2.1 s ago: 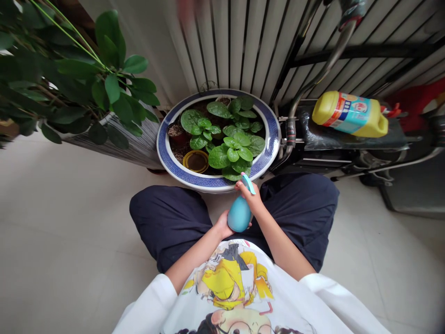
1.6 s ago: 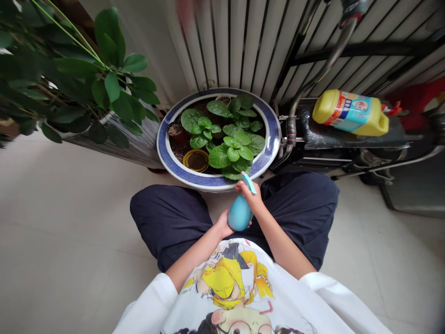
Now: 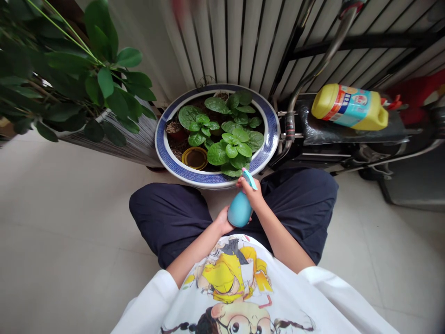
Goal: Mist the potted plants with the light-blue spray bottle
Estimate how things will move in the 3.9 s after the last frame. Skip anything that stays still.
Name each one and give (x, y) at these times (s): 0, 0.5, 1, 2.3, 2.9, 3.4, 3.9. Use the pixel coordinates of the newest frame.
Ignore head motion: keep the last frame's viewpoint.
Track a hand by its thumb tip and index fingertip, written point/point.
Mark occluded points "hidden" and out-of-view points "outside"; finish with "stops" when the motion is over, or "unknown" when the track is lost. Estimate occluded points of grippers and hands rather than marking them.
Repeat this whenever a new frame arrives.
light-blue spray bottle: (241, 206) (240, 206) (236, 205) (231, 202) (234, 202) (244, 199) (246, 201)
left hand: (235, 204)/(243, 202) (233, 204)/(242, 203) (230, 203)/(244, 203) (223, 199)/(237, 198) (227, 198)/(239, 198) (233, 198)/(242, 198) (234, 198)/(242, 198)
right hand: (240, 178)/(238, 183) (238, 179)/(235, 180) (230, 179)/(230, 187) (222, 176)/(224, 184) (226, 176)/(227, 173) (247, 172)/(243, 175) (248, 172)/(244, 174)

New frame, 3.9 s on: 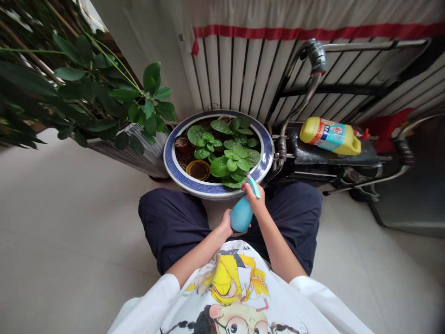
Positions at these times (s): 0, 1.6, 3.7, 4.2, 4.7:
light-blue spray bottle: (243, 211) (248, 202) (240, 222) stops
left hand: (233, 209)/(240, 210) (237, 202)/(246, 204) (231, 221)/(243, 225) (232, 220)/(239, 219) (229, 221)/(238, 220)
right hand: (246, 183)/(242, 185) (255, 172)/(250, 175) (240, 194)/(238, 194) (244, 194)/(240, 200) (236, 198)/(234, 199)

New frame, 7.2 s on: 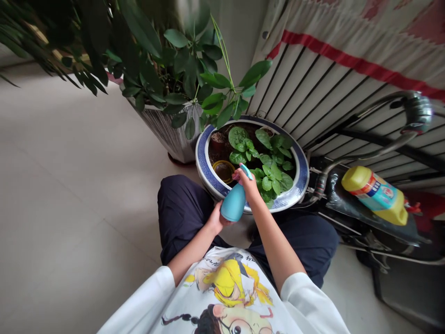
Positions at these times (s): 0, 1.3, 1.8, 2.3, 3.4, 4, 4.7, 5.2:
light-blue spray bottle: (235, 199) (230, 186) (230, 182) (230, 181) (233, 190) (233, 187) (259, 181) (249, 181)
left hand: (222, 200)/(231, 203) (234, 156)/(235, 153) (235, 157)/(237, 152) (235, 157)/(236, 153) (230, 156)/(232, 152) (229, 157)/(232, 152) (239, 146)/(238, 139) (239, 151)/(239, 148)
right hand: (238, 168)/(235, 167) (237, 159)/(234, 160) (238, 155)/(234, 156) (235, 154)/(233, 156) (243, 163)/(241, 163) (244, 158)/(243, 158) (265, 146)/(260, 144) unknown

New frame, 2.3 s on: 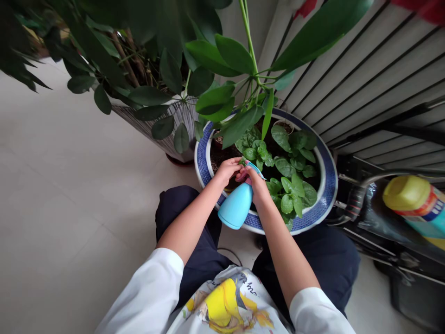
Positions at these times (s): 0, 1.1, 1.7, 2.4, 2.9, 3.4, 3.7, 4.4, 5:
light-blue spray bottle: (238, 202) (242, 214) (243, 212) (283, 221) (266, 211) (254, 204) (267, 212) (275, 214) (265, 219)
left hand: (244, 167)/(246, 160) (237, 164)/(240, 159) (236, 165)/(239, 159) (250, 153)/(248, 142) (249, 158)/(249, 153) (246, 159)/(245, 158) (242, 156)/(242, 153) (260, 163)/(256, 164) (252, 162)/(252, 163)
right hand: (245, 166)/(242, 167) (255, 178)/(253, 175) (257, 173)/(255, 170) (296, 167)/(285, 159) unknown

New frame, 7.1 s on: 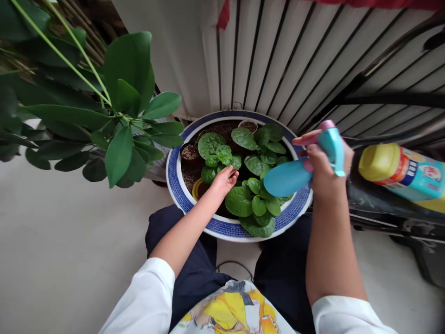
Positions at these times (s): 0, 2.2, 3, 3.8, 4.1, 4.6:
light-blue spray bottle: (296, 173) (227, 217) stops
left hand: (233, 166)/(233, 168) (226, 176)/(223, 175) (226, 176)/(223, 174) (227, 175)/(222, 176) (223, 174)/(217, 172) (223, 174)/(218, 173)
right hand: (310, 140)/(299, 136) (225, 178)/(225, 181) (222, 181)/(221, 186) (220, 180)/(220, 188) (226, 181)/(225, 184) (228, 179)/(227, 185)

